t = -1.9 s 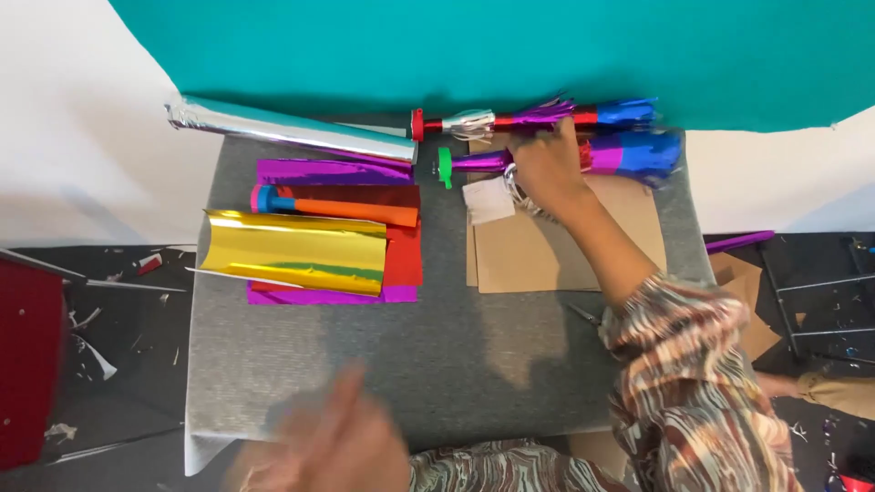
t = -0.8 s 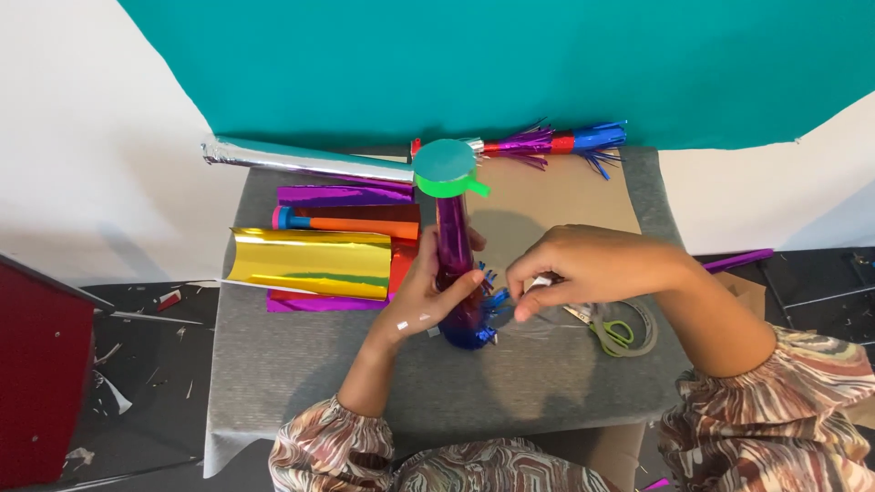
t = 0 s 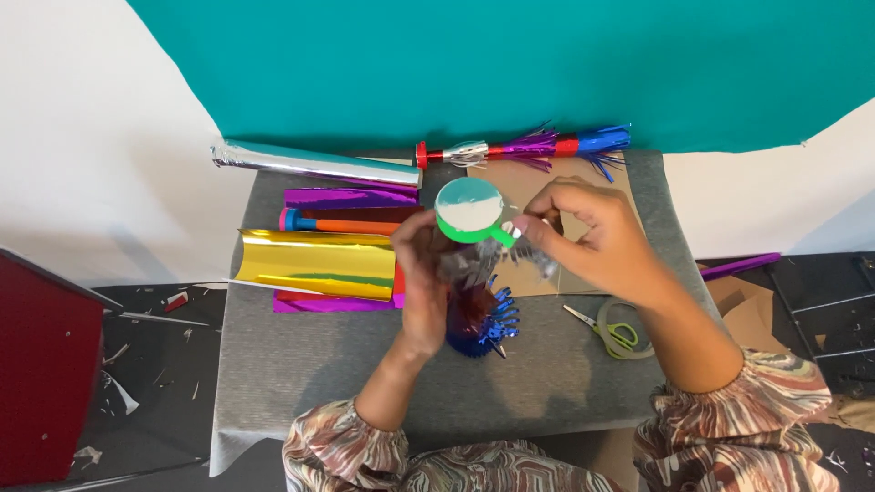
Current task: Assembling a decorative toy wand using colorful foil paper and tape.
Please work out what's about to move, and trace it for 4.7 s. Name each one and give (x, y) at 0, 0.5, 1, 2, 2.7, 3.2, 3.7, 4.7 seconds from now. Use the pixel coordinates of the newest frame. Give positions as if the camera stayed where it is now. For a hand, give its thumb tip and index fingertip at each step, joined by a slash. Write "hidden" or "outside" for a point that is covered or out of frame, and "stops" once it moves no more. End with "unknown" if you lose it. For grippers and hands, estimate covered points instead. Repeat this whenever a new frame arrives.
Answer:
foil toy wand with green cap: (472, 280) (482, 284) (473, 269) (450, 284) (448, 297) (441, 309) (440, 308) (392, 280)
silver foil fringe strip: (492, 257) (503, 258) (498, 236) (468, 314) (471, 295) (447, 331) (445, 335) (440, 347)
left hand: (429, 276)/(445, 220) (466, 254)/(438, 234) (447, 223)/(452, 209) (449, 265)/(440, 218) (459, 282)/(444, 243) (423, 299)/(409, 277) (421, 309)/(402, 275) (458, 386)/(453, 397)
right hand: (514, 227)/(523, 232) (518, 246)/(527, 236) (491, 216)/(490, 208) (475, 343)/(468, 334) (417, 382)/(430, 370) (515, 282)/(491, 287) (468, 272)/(466, 297) (469, 359)/(490, 369)

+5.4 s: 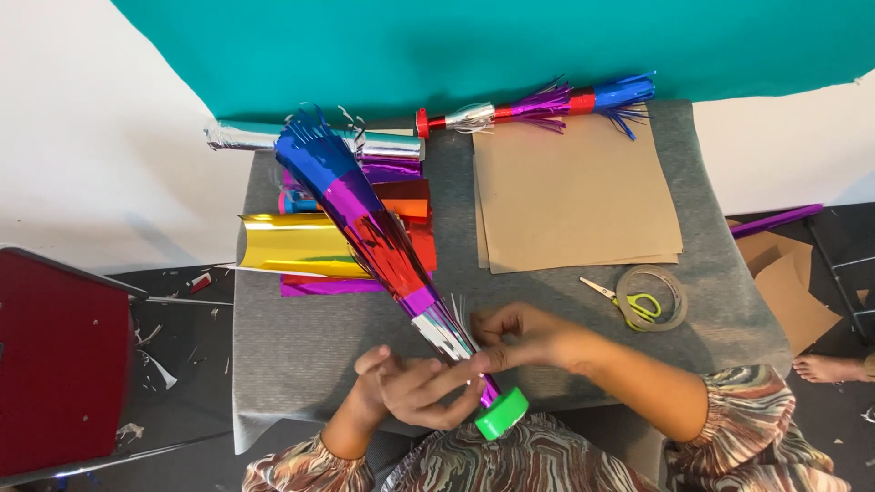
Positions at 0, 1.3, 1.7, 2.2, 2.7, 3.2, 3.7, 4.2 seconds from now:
foil toy wand with green cap: (392, 267) (437, 284) (478, 294) (488, 286) (478, 296) (484, 300) (485, 304) (472, 294)
silver foil fringe strip: (444, 332) (544, 251) (544, 271) (562, 238) (531, 244) (545, 228) (547, 239) (518, 231)
left hand: (468, 391)/(478, 390) (443, 290)/(427, 264) (471, 281)/(465, 230) (494, 243)/(490, 200) (464, 233)/(484, 199) (506, 253)/(494, 207) (478, 254)/(509, 227) (492, 269)/(494, 224)
right hand: (474, 364)/(515, 350) (575, 281)/(574, 266) (596, 276)/(591, 268) (624, 241)/(617, 226) (585, 226)/(575, 219) (570, 207)/(568, 198) (554, 230)/(555, 218) (530, 212)/(529, 203)

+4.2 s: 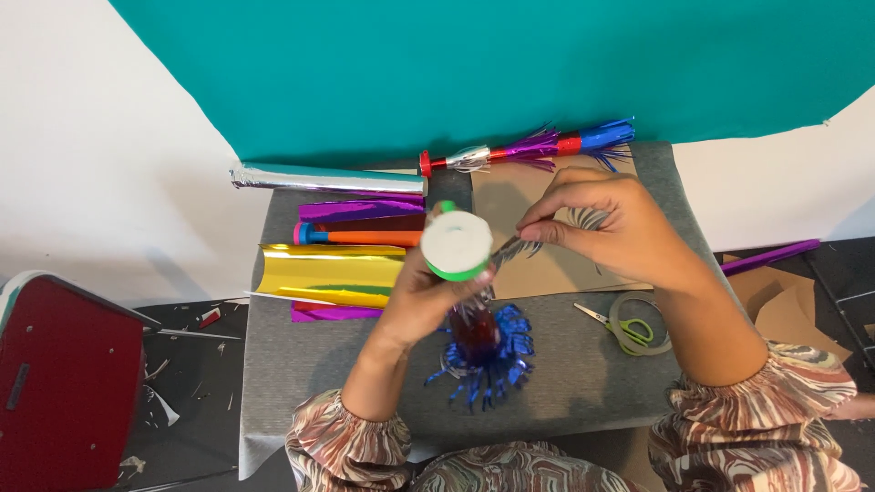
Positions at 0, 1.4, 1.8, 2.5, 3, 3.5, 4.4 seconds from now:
foil toy wand with green cap: (472, 307) (472, 288) (477, 274) (468, 261) (456, 269) (474, 258) (461, 259)
silver foil fringe strip: (511, 249) (529, 234) (480, 245) (472, 224) (466, 232) (469, 237) (458, 223)
left hand: (489, 284)/(490, 244) (450, 237)/(484, 218) (462, 215)/(488, 180) (467, 188)/(471, 164) (456, 185)/(476, 163) (446, 202)/(465, 178) (453, 189)/(453, 149)
right hand: (520, 232)/(519, 224) (491, 252)/(491, 243) (486, 225)/(491, 219) (501, 193)/(498, 184) (476, 199)/(475, 190) (466, 213)/(464, 203) (481, 195)/(480, 182)

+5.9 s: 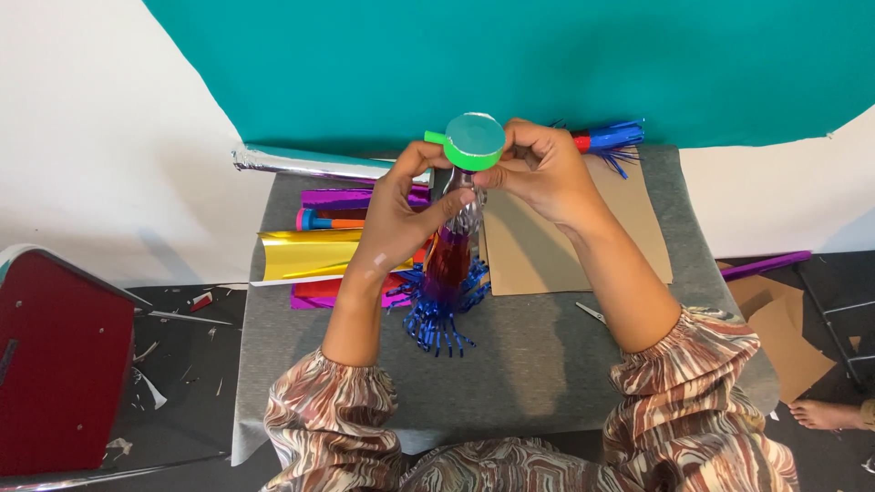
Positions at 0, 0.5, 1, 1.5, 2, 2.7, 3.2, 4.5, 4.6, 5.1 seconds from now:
foil toy wand with green cap: (453, 243) (445, 251) (445, 245) (450, 252) (453, 253) (434, 262) (428, 263) (431, 272) (428, 271) (424, 252)
silver foil fringe strip: (463, 212) (457, 219) (452, 204) (455, 205) (456, 205) (426, 221) (425, 228) (446, 250) (440, 249) (427, 224)
left hand: (475, 195)/(454, 163) (480, 210)/(468, 182) (471, 183)/(457, 163) (475, 195)/(459, 173) (483, 196)/(470, 174) (449, 211)/(419, 155) (439, 224)/(401, 166) (446, 243)/(422, 193) (440, 241)/(409, 200) (401, 271)/(392, 206)
right hand: (462, 178)/(478, 166) (464, 199)/(473, 164) (433, 285)/(434, 274) (458, 315)/(452, 328) (435, 291)/(426, 291) (487, 228)/(488, 208) (448, 199)/(469, 200) (431, 198)/(464, 154) (425, 198)/(453, 153) (422, 289)/(415, 217)

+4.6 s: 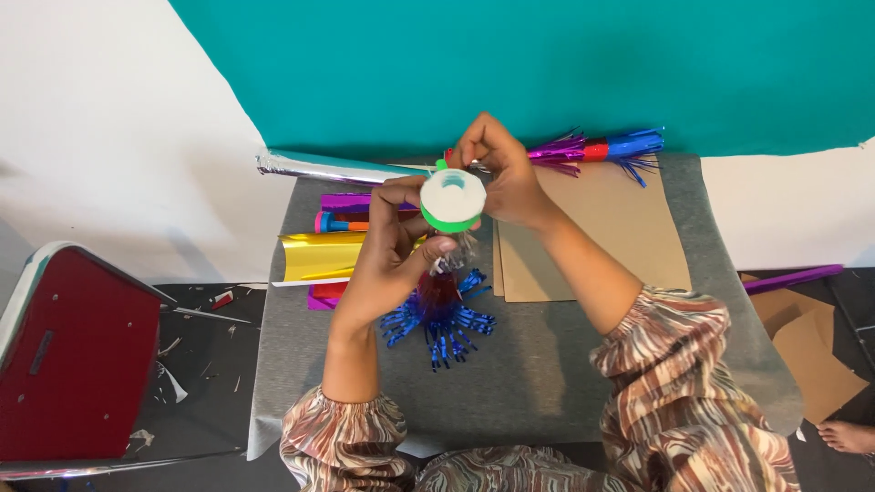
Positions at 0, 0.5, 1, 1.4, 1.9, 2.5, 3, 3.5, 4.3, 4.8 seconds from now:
foil toy wand with green cap: (443, 273) (440, 254) (504, 246) (540, 220) (529, 219) (529, 227) (539, 253) (531, 237) (555, 253) (530, 302)
silver foil fringe strip: (455, 251) (443, 227) (528, 219) (577, 158) (544, 147) (561, 153) (584, 194) (555, 167) (586, 180) (505, 223)
left hand: (455, 244)/(426, 203) (417, 273)/(409, 209) (504, 300)/(477, 253) (518, 314)/(499, 266) (527, 293)/(513, 265) (490, 285)/(509, 275) (515, 302)/(502, 280) (520, 297)/(506, 275) (519, 291)/(496, 259) (517, 216)/(531, 194)
right hand: (441, 201)/(470, 158) (437, 291)/(431, 220) (520, 216)/(529, 180) (578, 187)/(558, 158) (569, 224)/(545, 197) (604, 222)/(546, 198) (636, 203)/(606, 197) (601, 217)/(582, 215) (551, 234)/(535, 237) (539, 273)/(512, 299)

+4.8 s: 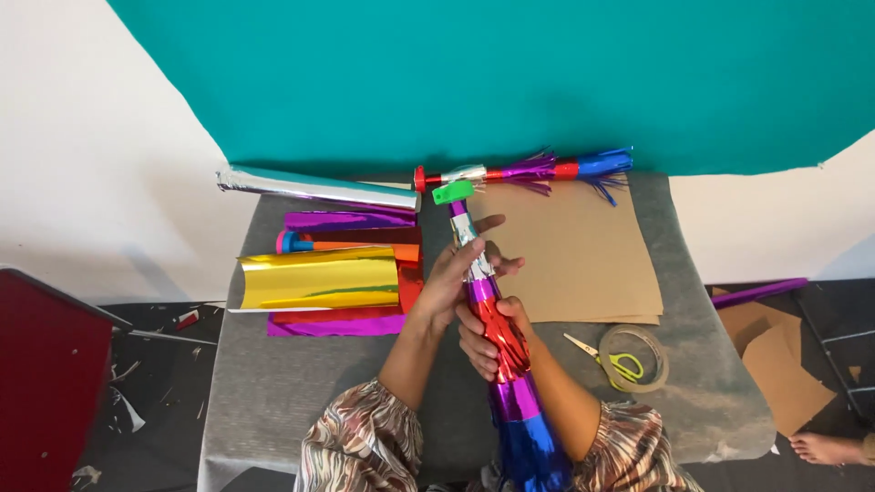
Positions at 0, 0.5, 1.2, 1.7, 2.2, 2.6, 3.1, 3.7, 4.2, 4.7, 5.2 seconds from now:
foil toy wand with green cap: (496, 328) (487, 337) (480, 338) (478, 315) (448, 303) (444, 295) (487, 239) (463, 248) (450, 253) (449, 256) (456, 242)
silver foil fringe strip: (470, 246) (453, 261) (441, 258) (459, 229) (440, 217) (403, 212) (492, 157) (457, 164) (441, 171) (437, 172) (451, 162)
left hand: (481, 239)/(496, 215) (382, 243)/(451, 219) (403, 232)/(449, 231) (473, 255)/(463, 289) (447, 244)/(466, 257) (424, 237)/(449, 244) (432, 247)/(462, 243) (475, 281)/(482, 262) (474, 280)/(459, 238) (386, 234)/(374, 207) (469, 276)/(465, 256)
right hand: (506, 297)/(479, 325) (491, 311)/(470, 337) (478, 304)/(454, 331) (493, 268)/(444, 299) (454, 373)/(430, 337) (500, 258)/(467, 265) (469, 279)/(464, 282) (450, 296)/(457, 290) (442, 306)/(447, 296) (436, 313)/(442, 299) (451, 300)/(459, 289)

